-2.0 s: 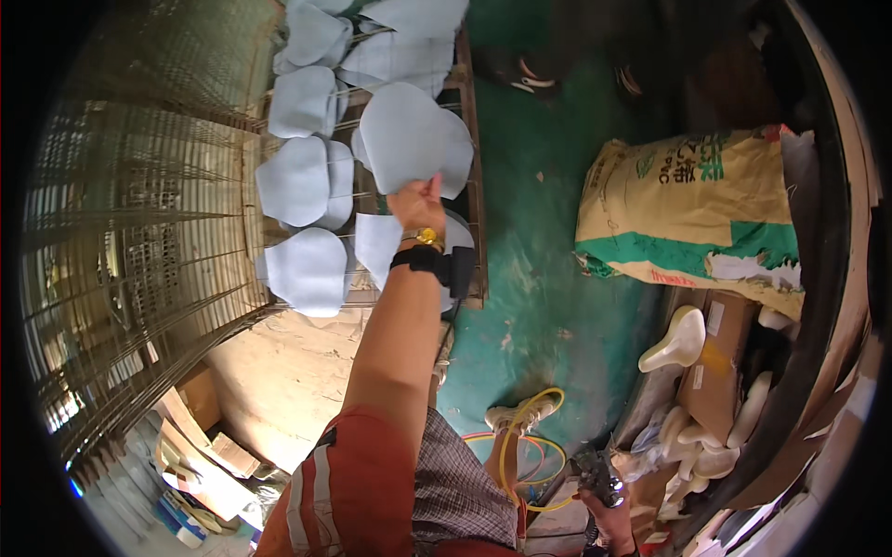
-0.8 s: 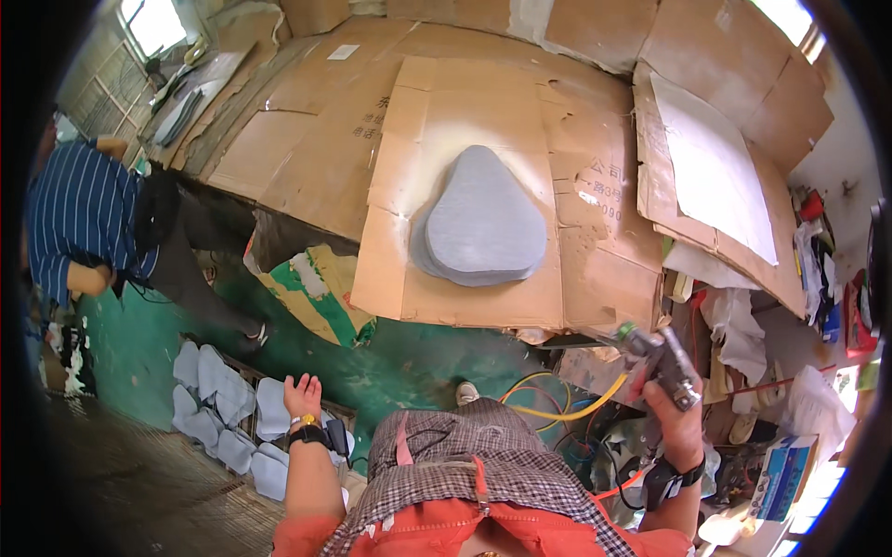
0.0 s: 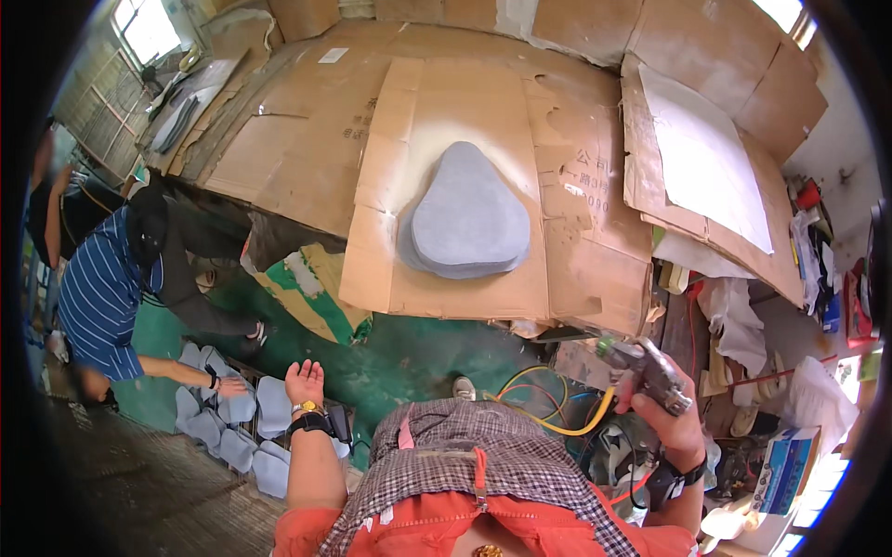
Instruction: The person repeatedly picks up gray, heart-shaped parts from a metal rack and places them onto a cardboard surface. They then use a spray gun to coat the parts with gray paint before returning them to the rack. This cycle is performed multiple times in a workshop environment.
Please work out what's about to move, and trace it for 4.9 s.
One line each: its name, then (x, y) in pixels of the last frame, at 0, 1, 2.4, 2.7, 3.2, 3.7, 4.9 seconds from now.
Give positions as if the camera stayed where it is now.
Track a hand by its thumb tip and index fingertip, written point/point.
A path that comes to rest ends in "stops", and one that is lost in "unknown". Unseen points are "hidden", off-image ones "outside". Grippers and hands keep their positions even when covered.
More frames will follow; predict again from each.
metal spray gun with yellow hose: (649, 370) (662, 351) (662, 355) (671, 347) (632, 327) (544, 297) (356, 462)
gray heart-shaped part: (468, 212) (468, 212) (468, 212) (468, 214) (477, 180) (318, 255) (270, 462)
left hand: (293, 363)/(303, 363) (337, 288)/(334, 281) (419, 246)/(411, 237) (418, 248)/(412, 242) (444, 176)/(443, 172) (291, 282)/(273, 238) (341, 500)/(361, 506)
right hand: (635, 396)/(638, 345) (648, 377)/(653, 323) (652, 383)/(653, 334) (656, 369)/(661, 322) (618, 352)/(621, 309) (547, 329)/(534, 315) (364, 476)/(356, 458)

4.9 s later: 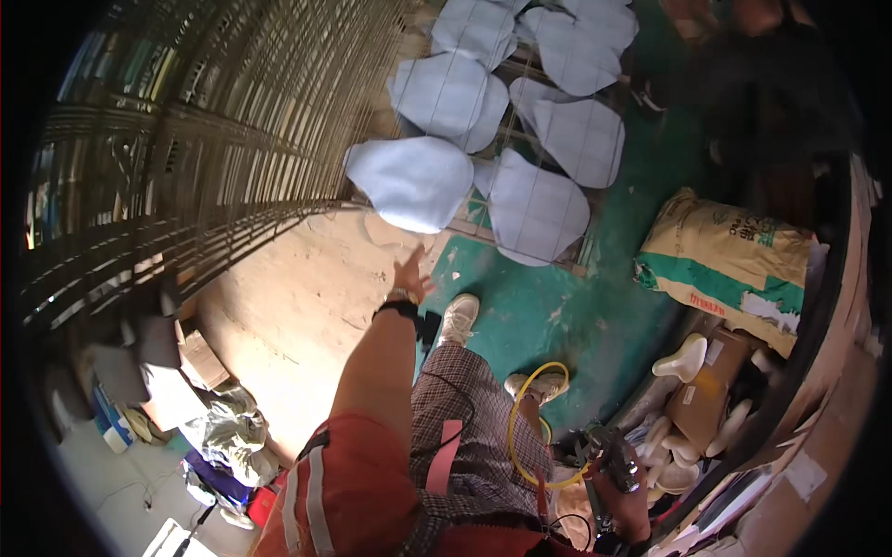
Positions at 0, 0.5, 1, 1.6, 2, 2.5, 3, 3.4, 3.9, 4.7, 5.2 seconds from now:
metal spray gun with yellow hose: (610, 457) outside outside outside outside outside outside outside outside outside outside
left hand: (419, 244)/(400, 260) (471, 270)/(470, 268) (703, 392)/(702, 370) (673, 374)/(669, 363) (690, 390)/(686, 379) (670, 371)/(665, 360) (735, 362)/(741, 347) (778, 429)/(779, 425) (746, 450)/(751, 444) (744, 465)/(749, 456) (754, 496)/(761, 489)
right hand: (593, 477)/(609, 443) outside outside outside outside outside outside outside outside outside outside

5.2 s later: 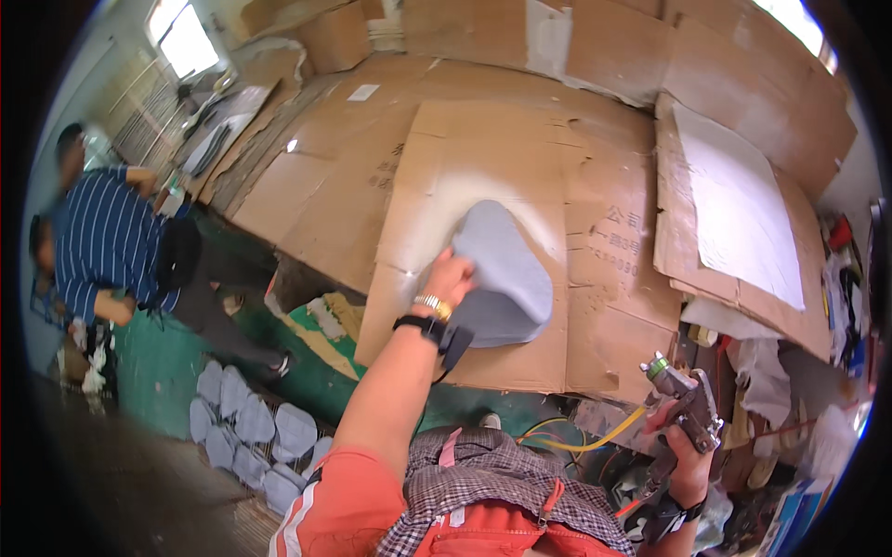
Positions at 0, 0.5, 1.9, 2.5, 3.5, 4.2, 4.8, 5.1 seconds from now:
metal spray gun with yellow hose: (687, 401) (477, 401) (453, 458) (666, 470) (643, 433) (647, 465) (668, 464) (655, 474)
gray heart-shaped part: (503, 258) (278, 377) (323, 463) stops
gray heart-shaped part: (499, 317) (499, 317) (499, 317) (499, 317) (499, 317) (499, 317) (499, 317) (498, 278)
left hand: (470, 265)/(469, 246) (303, 405)/(285, 362) (339, 499)/(338, 498) (359, 399)/(354, 390) (365, 402)/(363, 394) (404, 304)/(407, 299) (437, 309)/(434, 297) (441, 304)/(437, 293)
right hand: (672, 433)/(677, 393) (486, 421)/(479, 414) (451, 481)/(446, 445) (637, 495)/(656, 447) (618, 462)/(639, 408) (632, 493)/(646, 445) (647, 491)/(660, 440) (635, 508)/(644, 454)

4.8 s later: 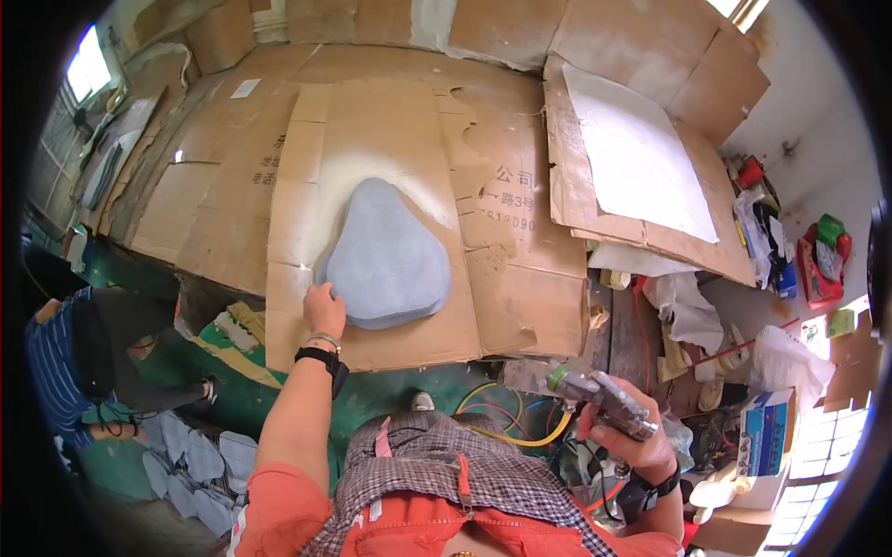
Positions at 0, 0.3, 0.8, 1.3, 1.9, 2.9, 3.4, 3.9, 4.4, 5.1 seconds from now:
metal spray gun with yellow hose: (608, 401) (597, 414) (614, 393) (598, 343) (335, 399) (262, 478) (280, 462) (570, 404) (578, 448) (605, 408)
gray heart-shaped part: (386, 255) (388, 253) (385, 253) (389, 203) (176, 448) (213, 514) stops
left hand: (335, 297)/(329, 286) (338, 291)/(332, 282) (344, 292)/(338, 283) (359, 194)/(355, 168) (199, 477)/(173, 447) (283, 525)/(285, 524) (293, 502)/(290, 501) (265, 412)/(264, 408) (259, 413)/(262, 412) (242, 392)/(235, 386)
right hand: (595, 433)/(591, 379) (588, 451)/(579, 397) (603, 421)/(600, 364) (591, 375)/(581, 347) (350, 419)/(347, 414) (269, 492)/(268, 475) (286, 476)/(289, 465) (559, 436)/(558, 382) (562, 483)/(566, 417) (582, 445)/(591, 382)

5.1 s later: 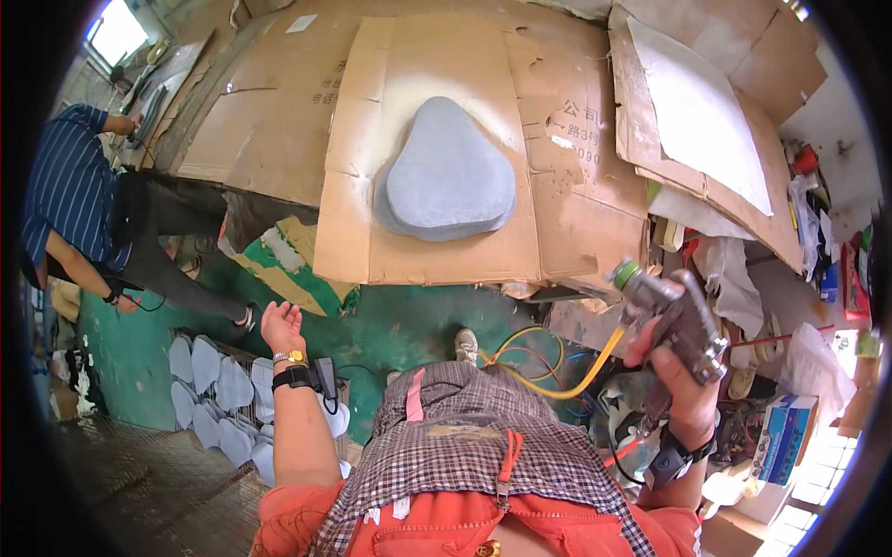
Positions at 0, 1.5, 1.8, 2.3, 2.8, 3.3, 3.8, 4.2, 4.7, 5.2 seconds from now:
metal spray gun with yellow hose: (679, 320) (696, 318) (684, 320) (649, 254) (398, 282) (315, 360) (318, 345) (282, 375) (234, 386) (317, 329)
gray heart-shaped part: (449, 167) (447, 167) (451, 169) (452, 129) (212, 320) (269, 415) (266, 391) stops
hinged wire rack shelf: hidden hidden hidden hidden hidden hidden hidden hidden (207, 497) (206, 470)
left hand: (281, 306)/(275, 300) (395, 214)/(389, 204) (398, 206)/(395, 199) (428, 116)/(424, 103) (207, 367)/(184, 334) (257, 427)/(253, 427) (291, 388)/(291, 387) (333, 498)/(338, 496) outside (289, 506)/(294, 517)
right hand: (655, 358)/(664, 293) (681, 351)/(682, 294) (676, 348)/(669, 296) (644, 277)/(639, 265) (411, 302)/(406, 299) (321, 372)/(326, 371) (321, 359)/(327, 350) (290, 386)/(286, 380) (248, 394)/(242, 391) (328, 343)/(315, 332)

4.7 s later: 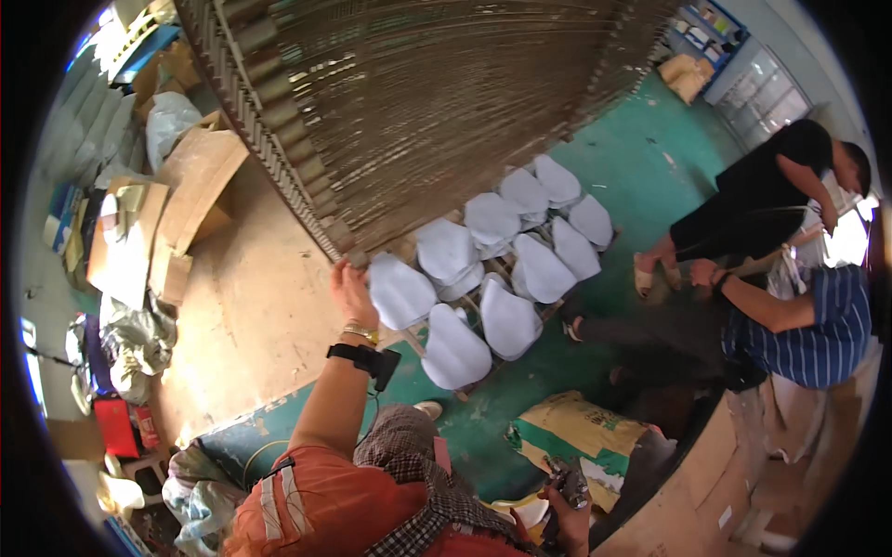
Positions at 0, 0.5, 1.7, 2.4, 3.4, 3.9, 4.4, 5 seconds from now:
metal spray gun with yellow hose: (567, 480) outside hidden hidden hidden hidden hidden hidden
hinged wire rack shelf: (481, 188) (506, 216) hidden (560, 449) stops
left hand: (346, 264)/(345, 257) (407, 324)/(389, 307) unknown
right hand: (551, 492)/(557, 482) outside unknown

